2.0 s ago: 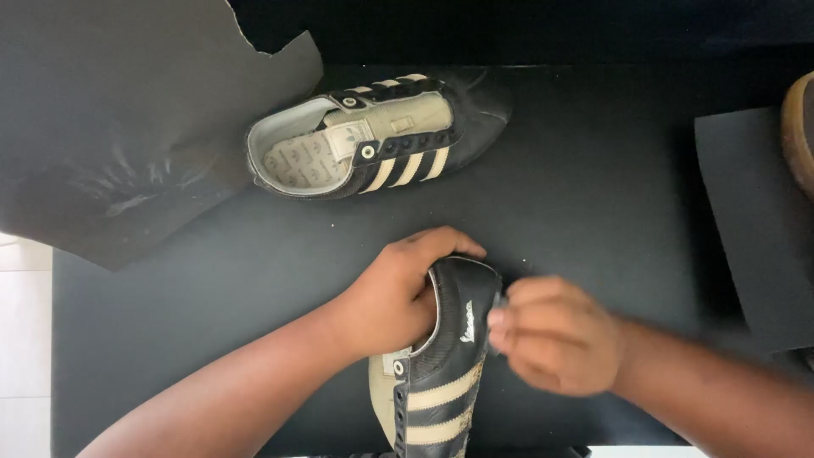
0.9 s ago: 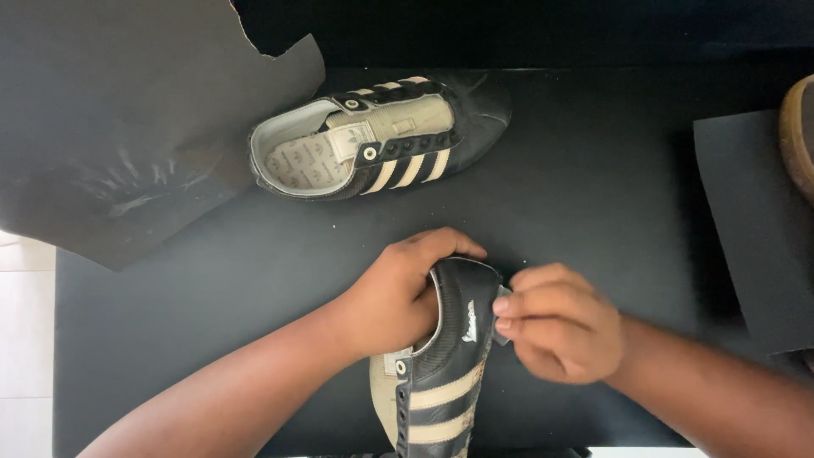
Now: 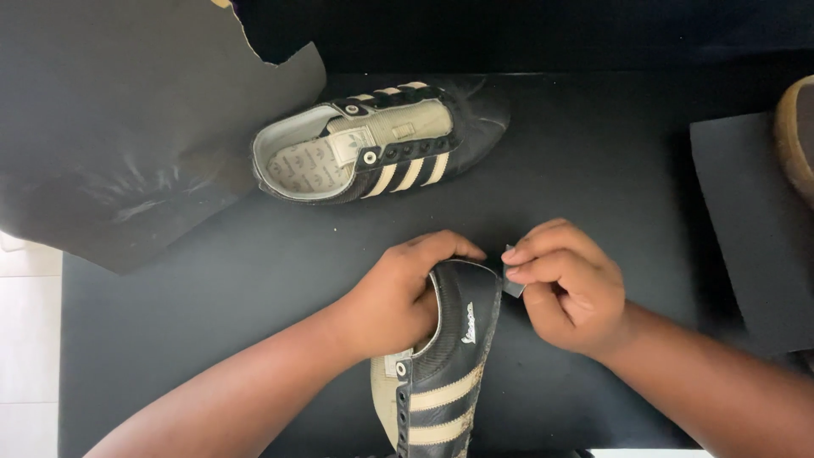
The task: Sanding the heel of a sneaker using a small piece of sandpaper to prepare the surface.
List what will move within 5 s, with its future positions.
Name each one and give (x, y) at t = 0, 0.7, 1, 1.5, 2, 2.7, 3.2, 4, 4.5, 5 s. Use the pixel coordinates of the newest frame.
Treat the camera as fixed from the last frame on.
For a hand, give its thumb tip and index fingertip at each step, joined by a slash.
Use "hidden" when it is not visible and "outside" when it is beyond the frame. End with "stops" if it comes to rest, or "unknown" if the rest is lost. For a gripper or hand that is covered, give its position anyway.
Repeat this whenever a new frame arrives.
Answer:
black sneaker with cream stripes: (439, 375) (435, 372) (429, 366) (452, 356) (459, 362) (458, 360) (459, 361) (456, 376) (449, 380) (442, 383)
small piece of sandpaper: (513, 279) (515, 267) (512, 265) (512, 259) (513, 369) (509, 354) (508, 320) (500, 304) (514, 289) (515, 314)
left hand: (445, 280)/(480, 255) (449, 278)/(483, 258) (453, 272)/(477, 248) (446, 259)/(468, 227) (420, 272)/(480, 233) (426, 267)/(478, 231) (432, 269)/(479, 232) (445, 280)/(485, 248) (465, 283)/(490, 257) (470, 287)/(495, 263)
right hand: (527, 259)/(516, 277) (530, 258)/(513, 261) (524, 265)/(508, 253) (512, 261)/(514, 251) (526, 375)/(504, 347) (523, 356)/(506, 336) (527, 322)/(513, 308) (518, 300)/(507, 292) (529, 278)/(522, 277) (527, 306)/(522, 311)

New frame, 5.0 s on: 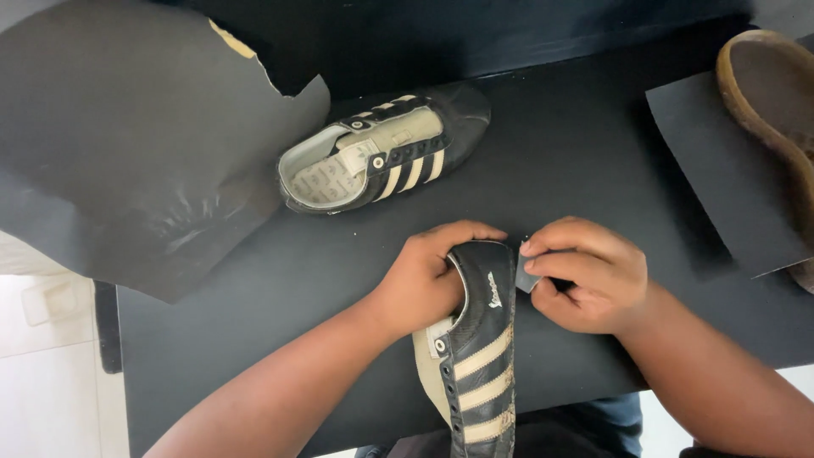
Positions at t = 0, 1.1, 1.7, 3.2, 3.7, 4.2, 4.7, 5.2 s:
small piece of sandpaper: (525, 274) (533, 291) (531, 286) (529, 294) (529, 285) (526, 305) (525, 279) (525, 299)
left hand: (483, 259)/(500, 233) (468, 260)/(503, 231) stops
right hand: (535, 265)/(531, 269) (551, 270)/(539, 288) (548, 259)/(535, 275) (543, 281)/(528, 288) (542, 274)/(531, 282) (535, 283)/(528, 288) (535, 275)/(529, 280) (528, 297)/(524, 301)

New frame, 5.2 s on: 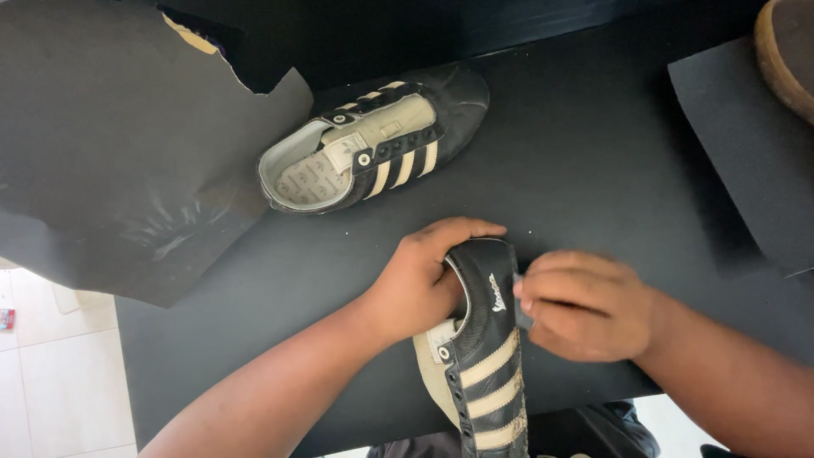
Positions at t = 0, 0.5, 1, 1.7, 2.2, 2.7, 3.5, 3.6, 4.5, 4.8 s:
small piece of sandpaper: (521, 305) (522, 295) (523, 288) (523, 282) (522, 309) (523, 294) (517, 299) (520, 278) (518, 291) (518, 292)
right hand: (525, 303)/(520, 308) (528, 295)/(523, 296) (534, 277)/(527, 286) (532, 281)/(529, 282) (529, 294)/(525, 306) (526, 289)/(525, 298) (522, 296)/(522, 296) (524, 287)/(526, 286) (529, 279)/(519, 286) (517, 285)/(520, 294)

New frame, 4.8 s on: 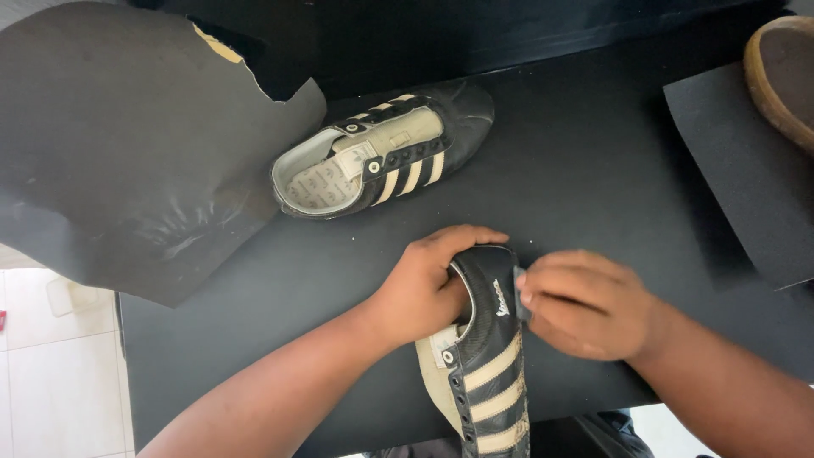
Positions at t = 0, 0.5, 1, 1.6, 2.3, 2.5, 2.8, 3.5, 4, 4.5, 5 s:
left hand: (466, 269)/(502, 233) (466, 268)/(500, 235) (467, 266)/(501, 234) (469, 267)/(499, 236) (472, 267)/(498, 234) (470, 263)/(501, 231) (469, 264)/(501, 229) (477, 275)/(497, 236) (483, 279)/(498, 236) stops
right hand: (520, 291)/(523, 299) (522, 297)/(525, 298) (526, 290)/(531, 300) (527, 289)/(530, 297) (525, 290)/(526, 295) (520, 289)/(522, 295) (525, 295)/(529, 307) (526, 310)/(528, 304) (529, 288)/(531, 292) (523, 305)/(524, 313) (531, 281)/(530, 292)

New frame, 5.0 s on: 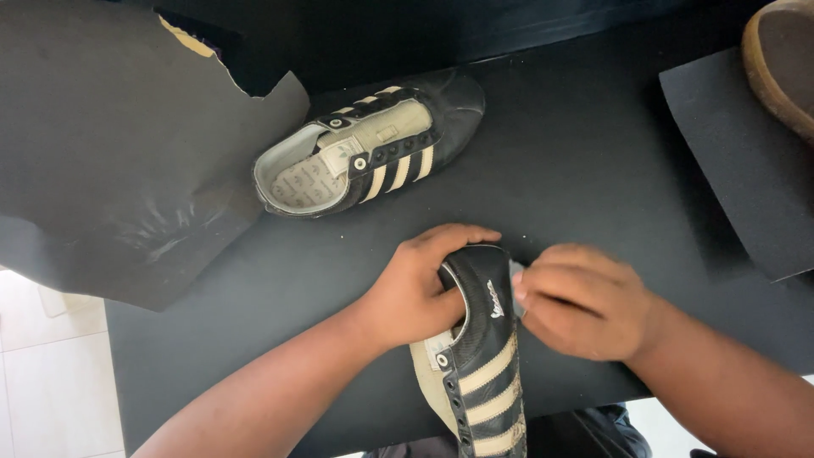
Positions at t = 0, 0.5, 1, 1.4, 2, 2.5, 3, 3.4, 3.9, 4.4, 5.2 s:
black sneaker with cream stripes: (476, 359) (476, 357) (475, 357) (475, 357) (475, 356) (476, 358) (466, 359) (448, 346) (449, 348) (462, 353) (471, 359)
small piece of sandpaper: (516, 288) (516, 291) (515, 295) (514, 299) (516, 294) (531, 277) (525, 269) (524, 271) (522, 268) (513, 356) (515, 358)
left hand: (479, 278)/(488, 234) (476, 274)/(489, 235) (475, 273)/(487, 234) (474, 272)/(489, 232) (470, 272)/(488, 233) (471, 270)/(490, 233) (475, 264)/(494, 237) (475, 263)/(488, 233) (473, 259)/(483, 221) (472, 244)/(484, 223) (463, 261)/(491, 240)
right hand: (523, 281)/(522, 292) (514, 281)/(518, 298) (517, 292)/(524, 301) (513, 301)/(515, 304) (513, 312)/(517, 313) (539, 273)/(534, 285) (545, 262)/(530, 273) (540, 261)/(529, 267) (541, 263)/(529, 259) (537, 340)/(522, 352) (523, 364)/(522, 361)

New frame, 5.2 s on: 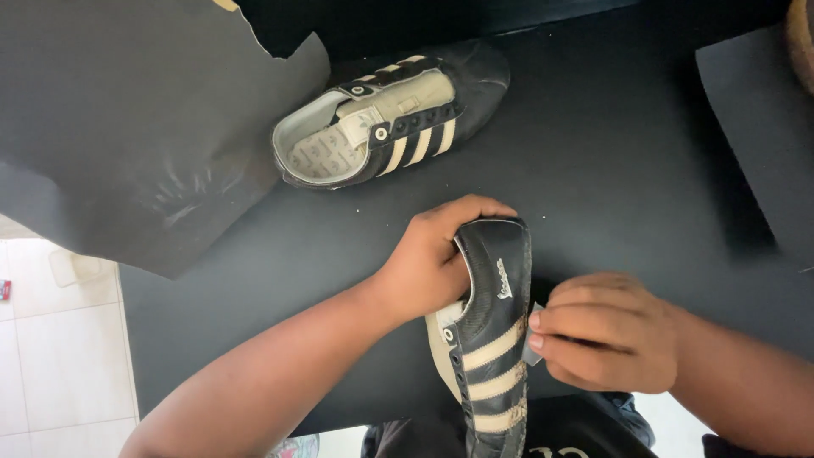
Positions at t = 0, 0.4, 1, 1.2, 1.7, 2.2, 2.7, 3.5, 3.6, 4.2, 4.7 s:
small piece of sandpaper: (533, 337) (526, 342) (531, 322) (529, 335) (528, 335) (530, 333) (523, 345) (528, 332) (537, 312) (529, 324) (526, 333)
right hand: (541, 343)/(540, 341) (538, 359)/(531, 343) (536, 330)/(534, 326) (536, 339)/(533, 332) (535, 333)/(532, 333) (539, 336)/(536, 325) (534, 345)/(525, 343) (547, 322)/(528, 323) (554, 305)/(543, 297) (556, 325)/(540, 319) (545, 353)/(524, 337)

